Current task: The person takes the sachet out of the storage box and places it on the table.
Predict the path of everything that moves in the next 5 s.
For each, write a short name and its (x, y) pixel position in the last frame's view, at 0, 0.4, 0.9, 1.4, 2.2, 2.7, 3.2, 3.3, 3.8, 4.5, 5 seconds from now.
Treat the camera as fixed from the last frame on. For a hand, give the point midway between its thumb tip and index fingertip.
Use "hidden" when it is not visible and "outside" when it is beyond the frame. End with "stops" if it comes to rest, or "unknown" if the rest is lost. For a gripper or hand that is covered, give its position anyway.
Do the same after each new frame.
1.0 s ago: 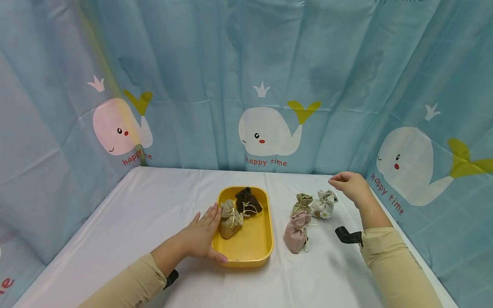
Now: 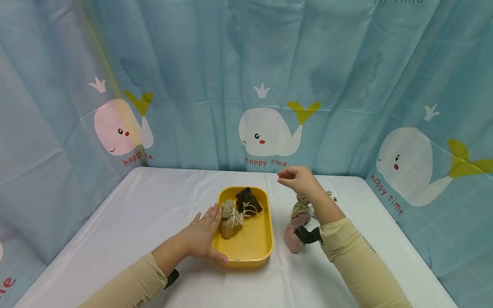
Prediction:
tan drawstring sachet with daisy: (230, 222) (230, 222) (230, 222) (230, 222) (233, 223) (234, 224) (236, 226) (239, 226) (243, 220) (246, 210) (257, 202)
right hand: (273, 180) (252, 186) (230, 194) (223, 200) (228, 211) (230, 214) (234, 214) (235, 213) (239, 208) (244, 197) (257, 187)

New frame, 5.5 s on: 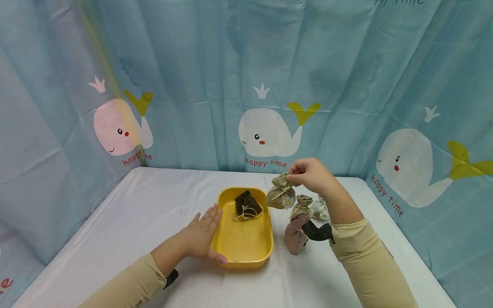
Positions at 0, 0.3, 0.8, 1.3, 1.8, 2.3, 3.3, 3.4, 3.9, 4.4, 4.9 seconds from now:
tan drawstring sachet with daisy: (280, 194) (291, 191) (307, 189) (325, 197) (328, 207) (325, 214) (322, 222) stops
right hand: (283, 179) (295, 177) (315, 176) (333, 183) (335, 193) (331, 202) (327, 210) (327, 209) (329, 202) (323, 194) (294, 189)

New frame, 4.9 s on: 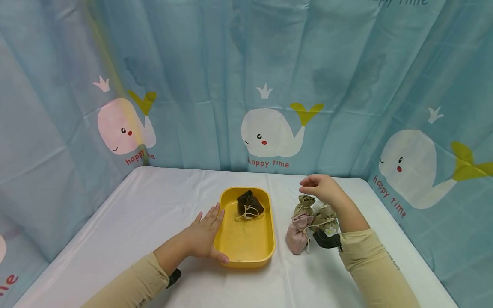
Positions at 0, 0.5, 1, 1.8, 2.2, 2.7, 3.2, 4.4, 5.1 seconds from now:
dark brown drawstring sachet: (250, 204) (250, 204) (250, 204) (250, 204) (249, 204) (248, 203) (250, 201) (275, 188) (305, 189)
right hand: (296, 189) (270, 193) (253, 195) (243, 197) (243, 197) (246, 194) (250, 191) (279, 176) (312, 178)

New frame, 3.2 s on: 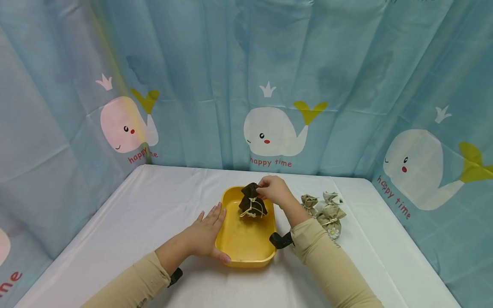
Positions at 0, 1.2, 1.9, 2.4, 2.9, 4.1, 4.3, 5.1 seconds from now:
dark brown drawstring sachet: (252, 201) (277, 188) (307, 189) (327, 198) (335, 215) (324, 234) stops
right hand: (252, 191) (281, 176) (315, 178) (336, 188) (344, 203) (332, 225) (331, 229) (328, 226)

